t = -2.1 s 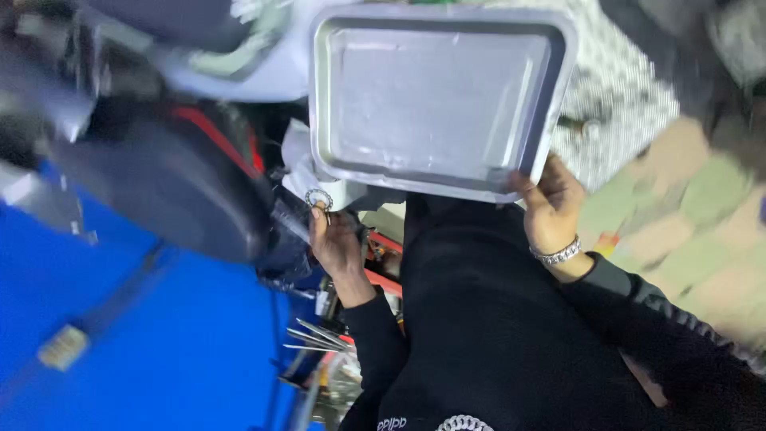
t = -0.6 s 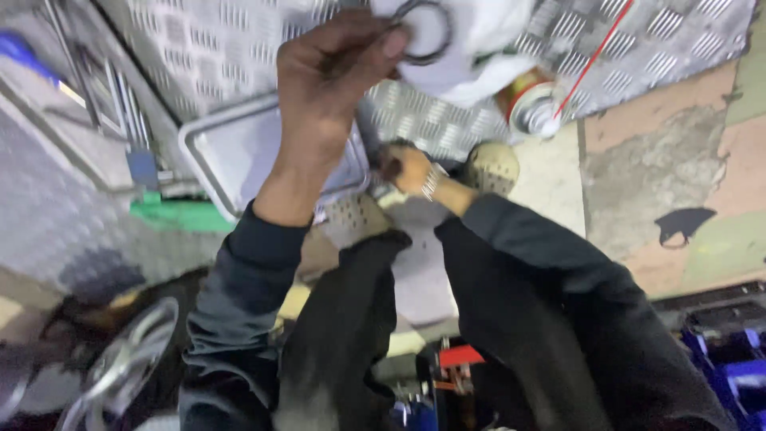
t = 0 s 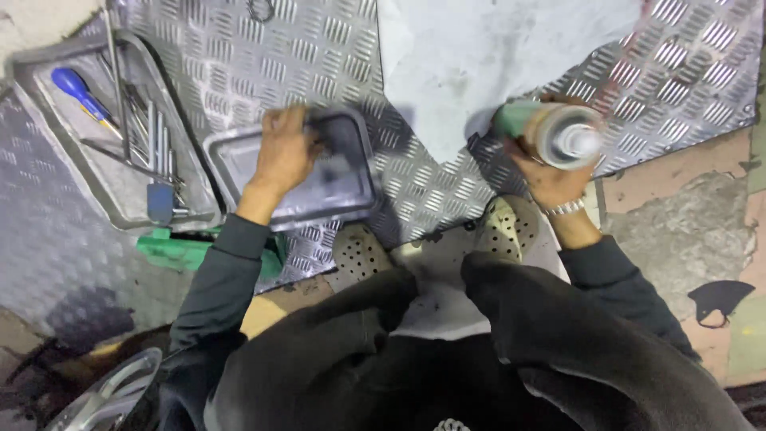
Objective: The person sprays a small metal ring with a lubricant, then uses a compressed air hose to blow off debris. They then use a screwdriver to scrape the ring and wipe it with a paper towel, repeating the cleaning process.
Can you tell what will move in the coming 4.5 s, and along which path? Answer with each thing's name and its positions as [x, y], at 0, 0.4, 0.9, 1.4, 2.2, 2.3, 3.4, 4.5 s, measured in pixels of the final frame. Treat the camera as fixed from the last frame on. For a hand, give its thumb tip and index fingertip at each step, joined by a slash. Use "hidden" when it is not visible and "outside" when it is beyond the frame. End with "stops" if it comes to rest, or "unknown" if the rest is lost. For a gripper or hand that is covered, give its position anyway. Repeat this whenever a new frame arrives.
empty rectangular metal tray: [305, 170] [501, 170] [415, 52] [567, 106] stops
small metal bearing ring: [498, 99] [515, 113] [357, 19] [484, 32] [600, 70] [612, 70] [618, 69] [607, 66]
spray can with red straw: [551, 132] outside outside outside [715, 164] [714, 162] [709, 162] [685, 161]
white paper towel: [491, 60] [491, 60] outside [279, 6] stops
left hand: [322, 145]/[316, 140] [514, 119]/[505, 115] [352, 10]/[349, 7] [484, 26]/[473, 24] [595, 65]/[588, 58] [607, 64]/[600, 60] [612, 62]/[607, 59] [616, 59]/[593, 69]
right hand: [501, 152]/[551, 105] [709, 212]/outside [742, 225]/outside [709, 181]/outside [612, 173]/[665, 147] [611, 172]/[668, 143] [612, 172]/[668, 139] [591, 172]/[642, 139]

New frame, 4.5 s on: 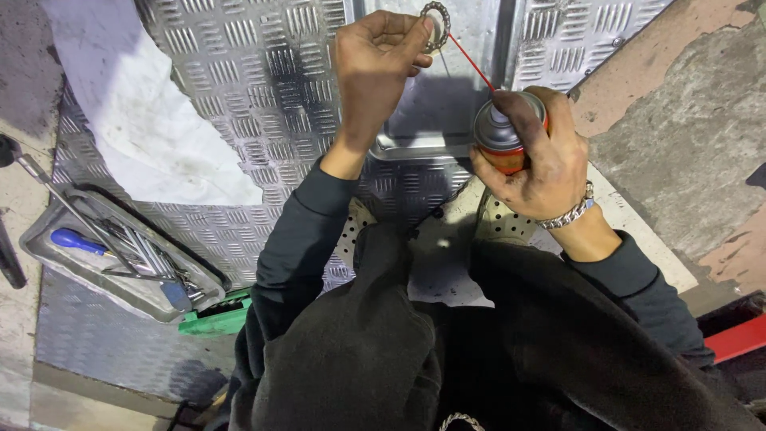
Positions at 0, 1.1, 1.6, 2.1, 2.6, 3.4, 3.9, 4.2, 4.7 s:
spray can with red straw: [506, 138] [505, 134] [506, 133] [516, 147] [513, 141] [517, 153] [509, 154] [507, 150] [508, 148]
left hand: [431, 19]/[426, 33] [431, 25]/[427, 37] [426, 28]/[418, 41] [425, 36]/[423, 29] [433, 43]/[427, 38] [409, 40]/[407, 21] [420, 37]/[412, 34] [423, 40]/[419, 31] [428, 45]/[423, 37]
right hand: [472, 148]/[501, 95] [474, 142]/[497, 89] [477, 144]/[497, 90] [479, 152]/[515, 93] [481, 149]/[507, 90] [484, 151]/[517, 93] [478, 158]/[504, 100] [475, 153]/[505, 92] [475, 151]/[501, 93]

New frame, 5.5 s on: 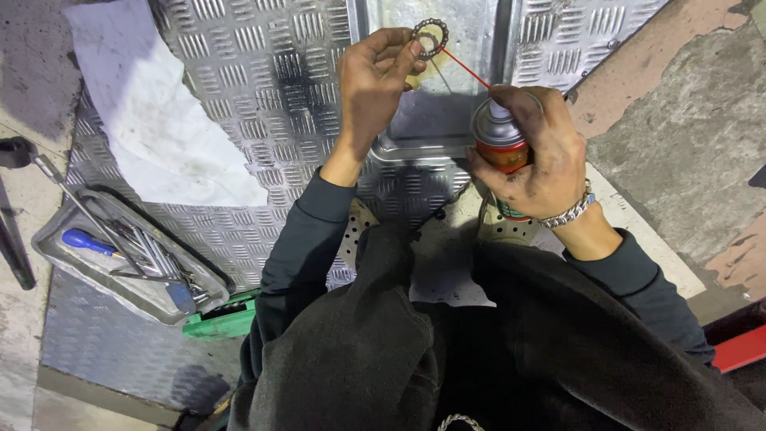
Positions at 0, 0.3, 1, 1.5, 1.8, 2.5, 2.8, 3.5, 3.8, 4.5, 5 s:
small metal bearing ring: [429, 38] [436, 45] [437, 48] [434, 45] [416, 40] [412, 3] outside hidden hidden hidden hidden
spray can with red straw: [503, 146] [494, 139] [493, 138] [491, 143] [576, 120] [618, 63] [632, 44] outside hidden hidden hidden
left hand: [422, 45]/[417, 39] [423, 51]/[421, 40] [426, 54]/[424, 45] [423, 49]/[421, 36] [408, 43]/[404, 30] outside outside [691, 245]/[675, 148] unknown
right hand: [473, 149]/[503, 92] [461, 150]/[486, 93] [459, 146]/[484, 91] [456, 155]/[479, 97] [543, 116]/[612, 61] unknown

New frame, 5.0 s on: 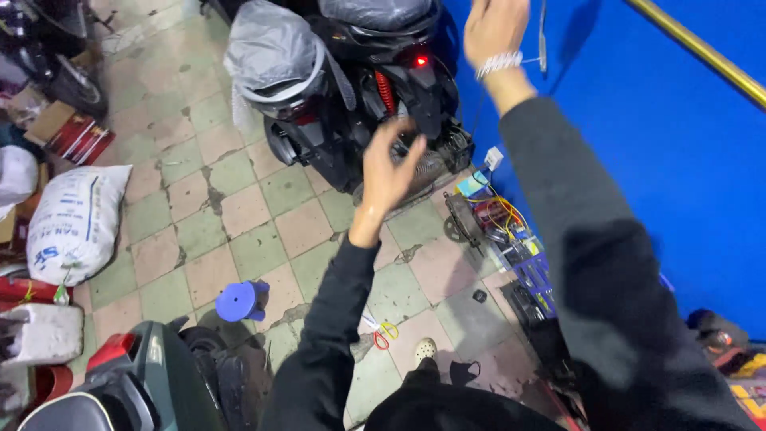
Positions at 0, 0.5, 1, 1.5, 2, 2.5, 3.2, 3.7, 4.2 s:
orange air hose: hidden [521, 106] [571, 253] [623, 370] outside outside outside outside outside
metal tire inflator attachment with black tube: hidden [491, 185] [488, 299] [491, 358] [491, 340] [518, 346] [531, 354] hidden hidden
left hand: [426, 143]/[416, 128] [523, 165]/[511, 179] [489, 305]/[491, 304] [494, 359]/[490, 362] [502, 344]/[493, 346] [526, 340]/[518, 332] [567, 360]/[562, 359] unknown
right hand: [484, 4]/[481, 13] [453, 266]/[452, 265] [511, 284]/[510, 287] [511, 348]/[520, 348] [532, 399]/[545, 403] outside outside outside outside

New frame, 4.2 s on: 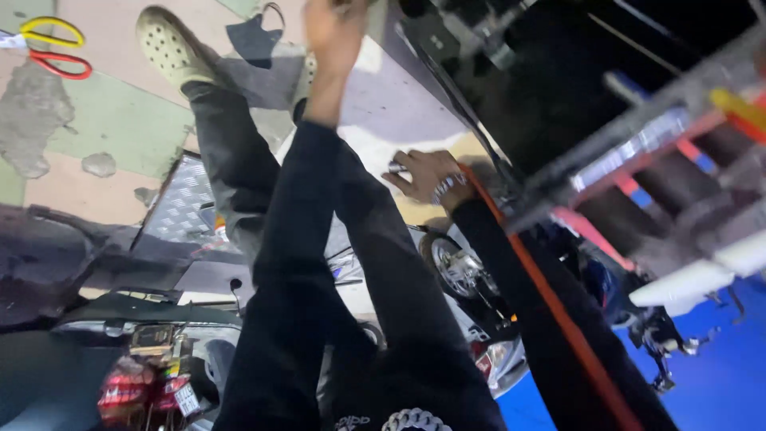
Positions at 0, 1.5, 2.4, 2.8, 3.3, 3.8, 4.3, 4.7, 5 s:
orange air hose: [545, 293] [358, 180] [347, 161] [332, 191] [346, 152] [365, 175] [330, 246] [410, 309] [481, 365]
left hand: outside [348, 180]/[351, 178] [348, 212]/[359, 212] [329, 223]/[312, 220] [375, 169]/[365, 158] [353, 177]/[356, 179] [353, 221]/[346, 215] [417, 281]/[409, 271] outside
right hand: [386, 174]/[399, 164] [331, 224]/[326, 208] [338, 126]/[344, 118] [324, 191]/[334, 182] [358, 171]/[363, 157] [372, 180]/[379, 181] [411, 222]/[402, 226] [507, 283]/[491, 284] [608, 316]/[584, 322]

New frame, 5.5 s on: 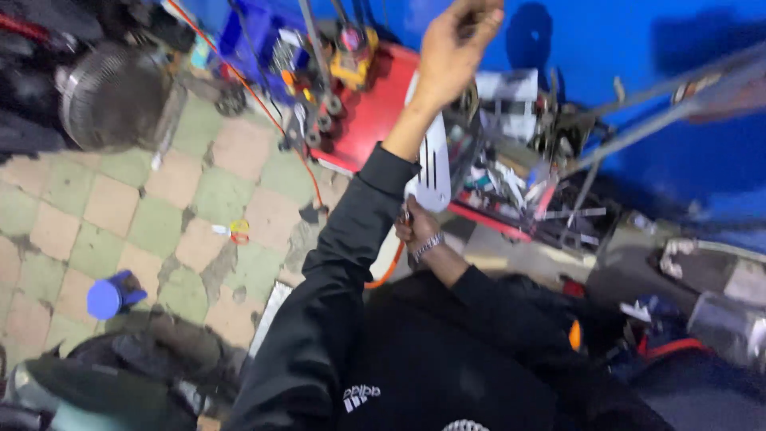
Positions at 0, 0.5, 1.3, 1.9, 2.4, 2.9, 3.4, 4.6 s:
orange air hose: [388, 273] [411, 275] [398, 285] [387, 302] [349, 343] [328, 350] [326, 355] [326, 342]
left hand: [494, 16]/[496, 8] [411, 164]/[408, 161] [378, 184]/[387, 185] [372, 229]/[368, 214] [334, 283]/[338, 288] [301, 290]/[306, 288] [294, 307]/[299, 303] [314, 310]/[307, 292]
right hand: [410, 194]/[405, 209] [436, 215]/[420, 220] [419, 222]/[405, 233] [403, 238]/[391, 248] [367, 275]/[359, 285] [336, 283]/[329, 294] [313, 294]/[314, 303] [319, 282]/[315, 293]

